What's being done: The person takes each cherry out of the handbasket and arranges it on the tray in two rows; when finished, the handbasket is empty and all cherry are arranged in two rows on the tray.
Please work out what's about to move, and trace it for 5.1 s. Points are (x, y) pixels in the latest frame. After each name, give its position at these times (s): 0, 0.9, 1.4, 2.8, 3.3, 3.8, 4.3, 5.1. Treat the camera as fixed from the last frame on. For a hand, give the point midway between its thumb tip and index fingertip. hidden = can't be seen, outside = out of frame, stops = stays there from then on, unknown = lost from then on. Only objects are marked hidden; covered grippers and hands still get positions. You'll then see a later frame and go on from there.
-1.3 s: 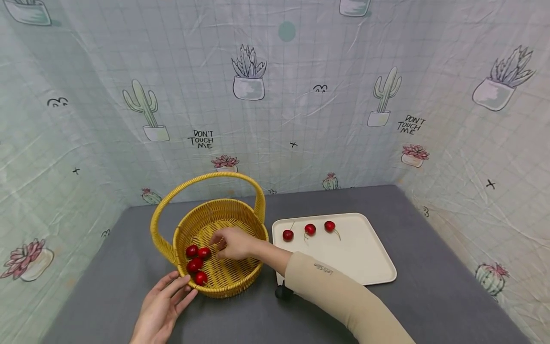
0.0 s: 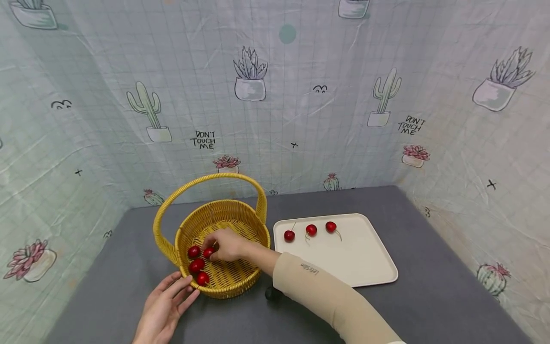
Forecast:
red cherry: (208, 252) (222, 245) (235, 246) (303, 231) (323, 226) (340, 224) (351, 225) (352, 227)
right hand: (204, 256) (217, 249) (230, 250) (300, 235) (319, 228) (336, 226) (347, 226) (349, 229)

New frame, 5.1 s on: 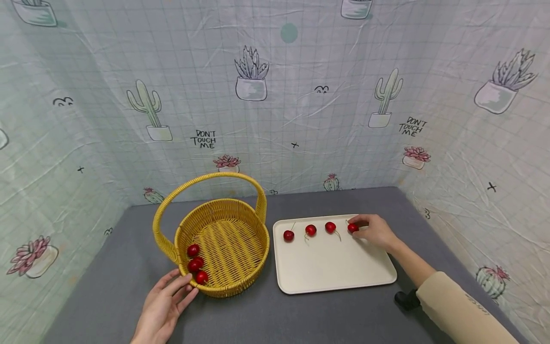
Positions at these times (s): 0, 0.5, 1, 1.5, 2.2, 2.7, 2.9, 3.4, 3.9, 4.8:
right hand: (349, 229) (348, 230) (349, 228) (339, 219) (294, 230) (264, 237) (254, 241) (231, 259) (217, 266) (200, 268)

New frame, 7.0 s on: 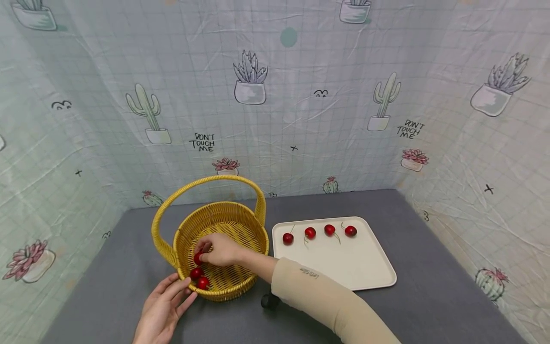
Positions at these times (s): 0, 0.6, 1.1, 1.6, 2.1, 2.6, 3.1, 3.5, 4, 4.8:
red cherry: (198, 258) (208, 253) (231, 254) (256, 249) (278, 244) (292, 253) (294, 265) (294, 267) (292, 269) (292, 271)
right hand: (195, 259) (204, 255) (228, 257) (252, 251) (275, 246) (290, 255) (292, 266) (292, 269) (293, 265) (250, 246)

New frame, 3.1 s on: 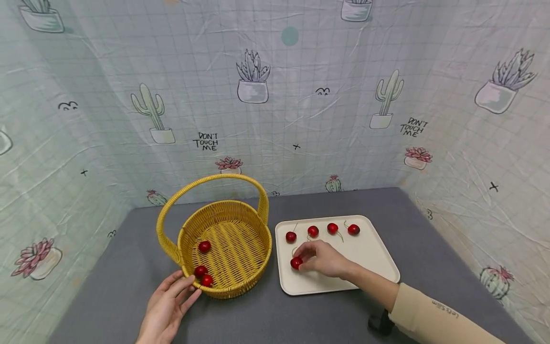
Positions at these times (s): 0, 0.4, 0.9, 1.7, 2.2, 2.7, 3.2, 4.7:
right hand: (295, 264) (295, 267) (295, 264) (253, 244) (229, 244) (212, 245) (204, 247) (199, 256)

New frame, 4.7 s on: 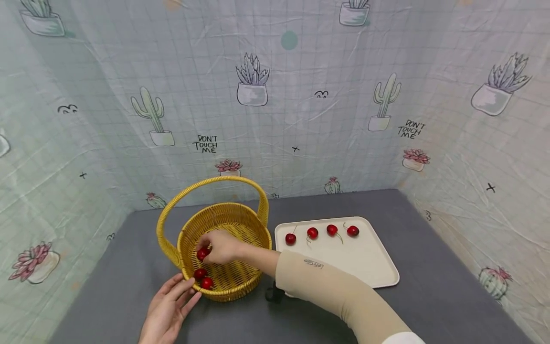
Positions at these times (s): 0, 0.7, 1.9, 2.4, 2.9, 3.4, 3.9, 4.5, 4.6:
red cherry: (203, 253) (218, 252) (301, 248) (319, 260) (323, 262) stops
right hand: (198, 258) (211, 257) (297, 252) (315, 263) (319, 265) (317, 267) (303, 252) (259, 252) (249, 255)

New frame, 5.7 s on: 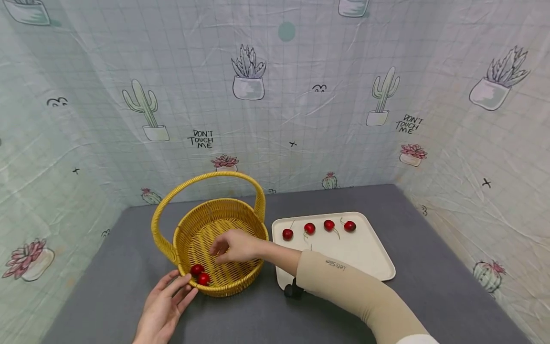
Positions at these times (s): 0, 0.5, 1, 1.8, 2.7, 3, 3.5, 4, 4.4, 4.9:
red cherry: (197, 270) (197, 270) (195, 270) (200, 257) (220, 247) (238, 242) (277, 239) (311, 244) (325, 247) (335, 249)
right hand: (210, 260) (196, 266) (191, 271) (195, 259) (215, 250) (233, 245) (272, 242) (307, 246) (322, 247) (331, 250)

